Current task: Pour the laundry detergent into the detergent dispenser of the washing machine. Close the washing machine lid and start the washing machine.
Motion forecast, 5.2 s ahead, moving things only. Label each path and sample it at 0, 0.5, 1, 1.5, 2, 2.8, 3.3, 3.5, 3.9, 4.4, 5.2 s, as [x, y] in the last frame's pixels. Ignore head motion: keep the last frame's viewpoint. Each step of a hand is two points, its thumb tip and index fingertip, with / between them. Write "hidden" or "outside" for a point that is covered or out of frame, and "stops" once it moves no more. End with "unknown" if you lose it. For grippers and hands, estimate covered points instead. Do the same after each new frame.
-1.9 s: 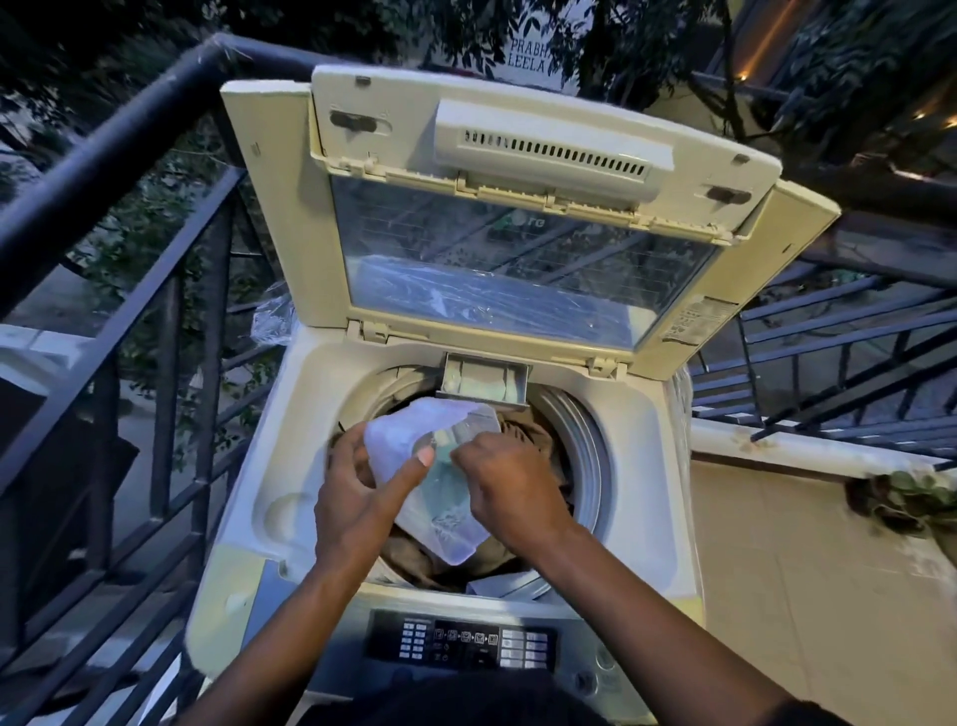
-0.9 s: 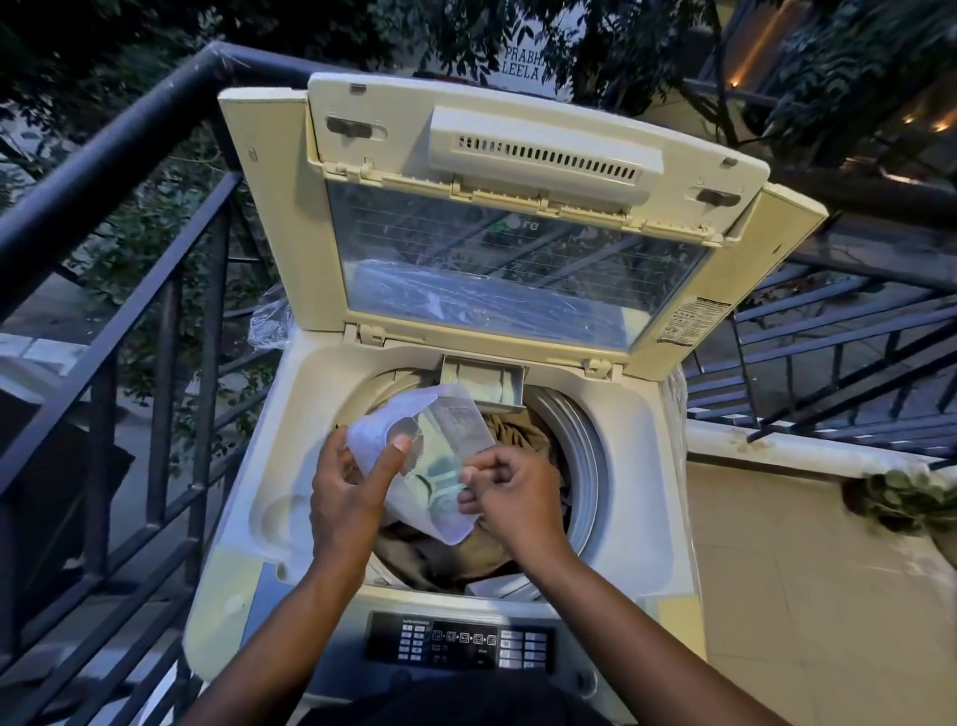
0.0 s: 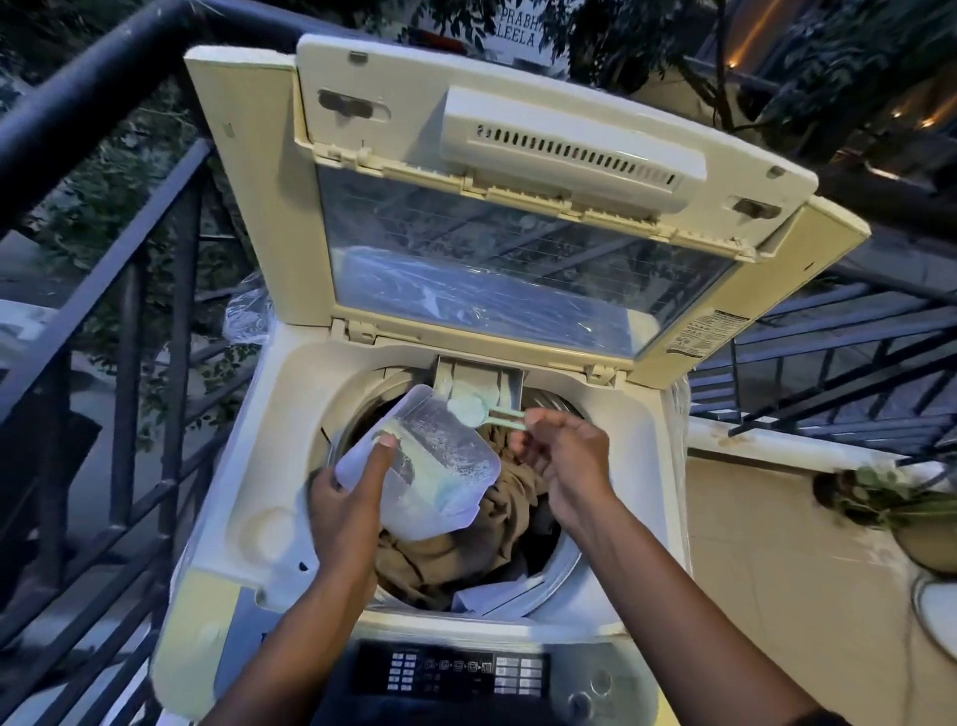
translucent plastic detergent container: [420, 464] [408, 460] [411, 465] [417, 471] [409, 469] [433, 497] [533, 516] [648, 533] outside outside outside
small green plastic scoop: [477, 410] [467, 375] [479, 380] [516, 386] [469, 380] [426, 503] [515, 536] [618, 554] outside outside outside
left hand: [385, 437]/[362, 452] [372, 435]/[349, 450] [376, 440]/[350, 455] [385, 446]/[357, 461] [375, 446]/[350, 457] [397, 483]/[391, 472] [476, 506]/[469, 477] [588, 531]/[540, 465] outside outside outside
right hand: [527, 427]/[522, 422] [514, 375]/[509, 373] [509, 378]/[505, 371] [546, 389]/[540, 376] [506, 397]/[489, 388] [468, 471]/[460, 467] [602, 532]/[628, 498] [694, 594]/[697, 545] outside outside outside

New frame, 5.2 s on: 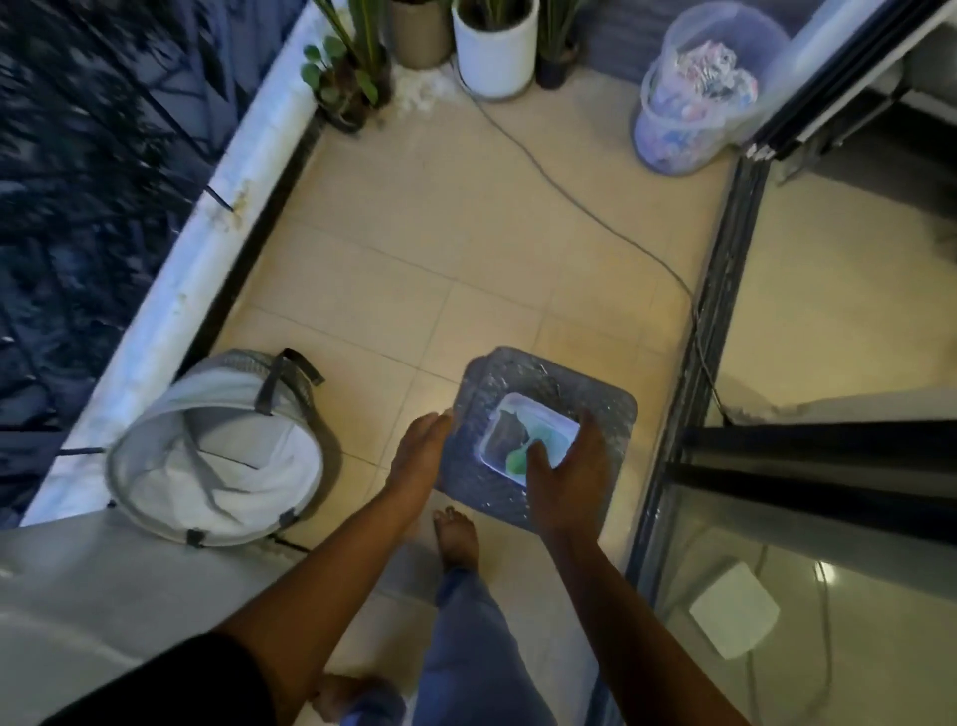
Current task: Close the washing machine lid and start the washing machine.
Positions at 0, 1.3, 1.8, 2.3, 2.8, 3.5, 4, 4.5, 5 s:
right hand: [526, 442]/[576, 417] outside outside outside outside outside outside outside unknown

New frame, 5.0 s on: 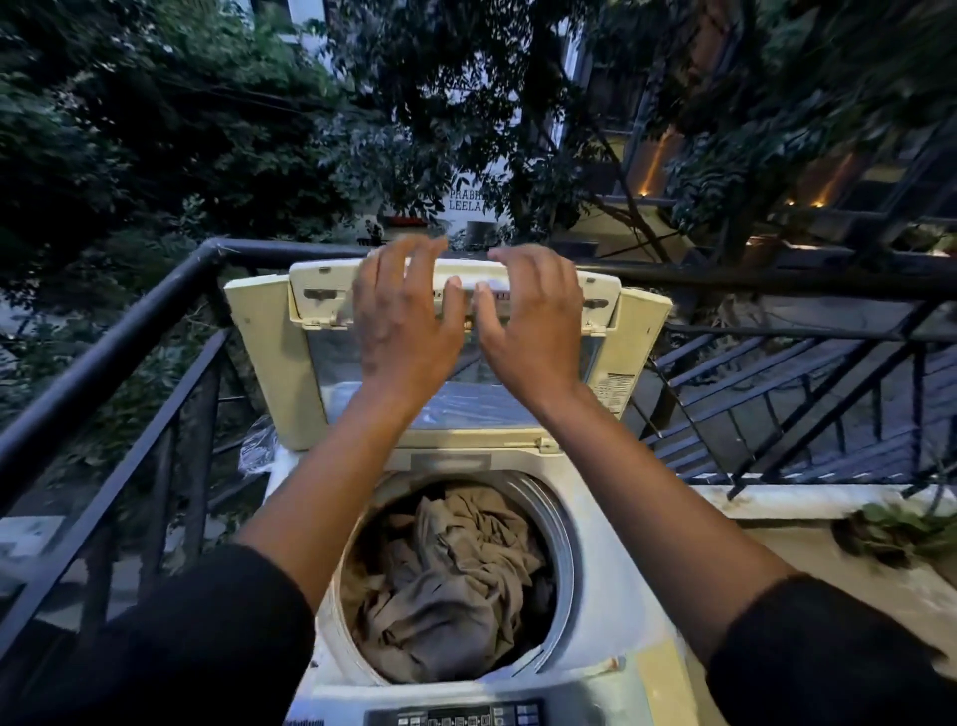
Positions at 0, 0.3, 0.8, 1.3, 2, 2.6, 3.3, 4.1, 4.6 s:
folding washing machine lid with window: [456, 359] [450, 360] [457, 413] [452, 536] [443, 558] stops
left hand: [448, 279]/[437, 243] [434, 304]/[421, 258] [446, 391]/[411, 382] [446, 682]/[412, 655] outside/[410, 671] outside/[489, 666] outside/[489, 669] [426, 620]/[486, 671] [431, 620]/[488, 675]
right hand: [487, 281]/[498, 255] [486, 292]/[493, 263] [484, 391]/[518, 390] [507, 664]/[507, 652] outside/[486, 648] outside/[585, 725] outside outside outside

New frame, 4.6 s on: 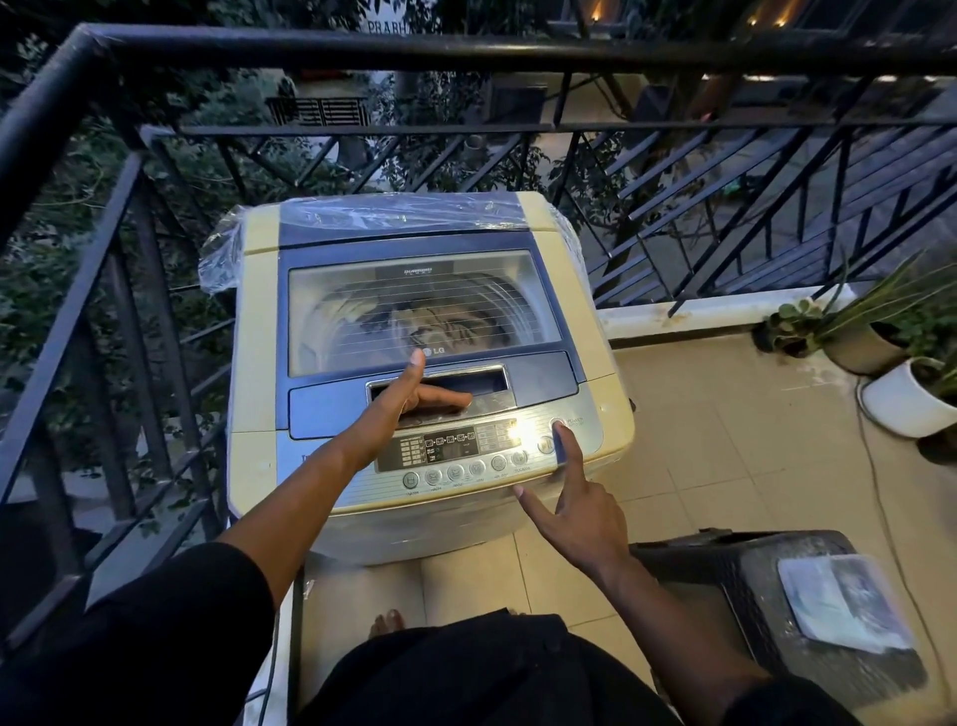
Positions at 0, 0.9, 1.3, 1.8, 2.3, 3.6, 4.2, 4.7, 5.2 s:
right hand: [519, 489]/[568, 423] [503, 503]/[550, 430] [471, 525]/[489, 447] [442, 547]/[440, 467] [448, 552]/[442, 469] [471, 547]/[436, 470] [477, 546]/[449, 470] [531, 532]/[522, 456] [560, 516]/[559, 438]

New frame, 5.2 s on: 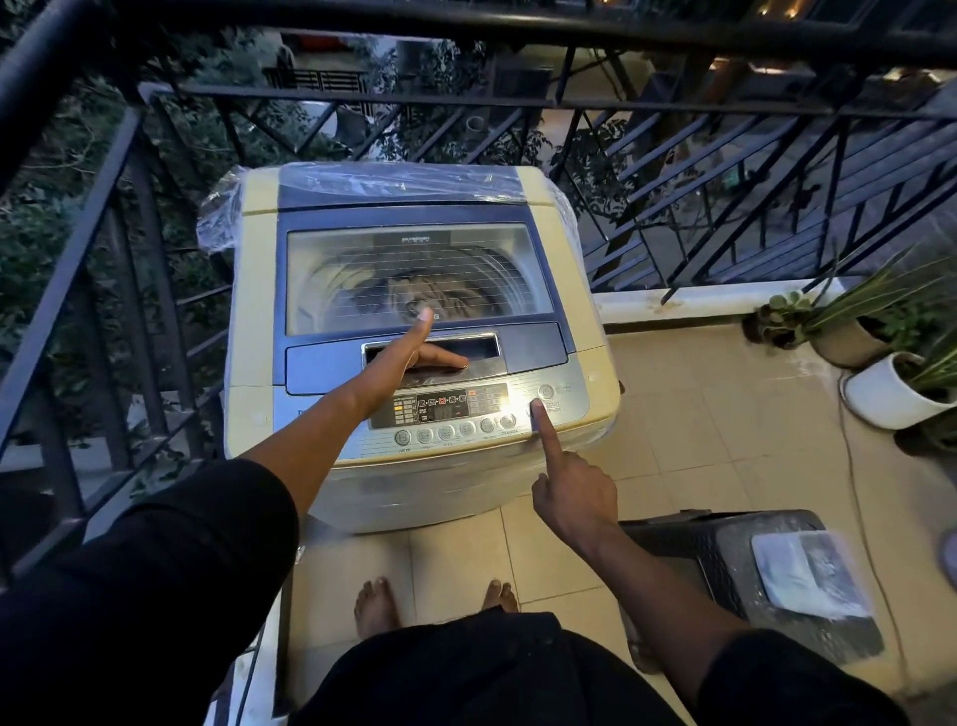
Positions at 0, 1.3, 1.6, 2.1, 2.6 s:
left hand: [424, 315]/[468, 365] [426, 311]/[469, 363] [425, 313]/[468, 363] [436, 323]/[468, 366] [448, 422]/[464, 365]
right hand: [546, 477]/[548, 402] [520, 483]/[545, 405] [526, 486]/[547, 407] [526, 477]/[549, 406] [520, 415]/[534, 402]

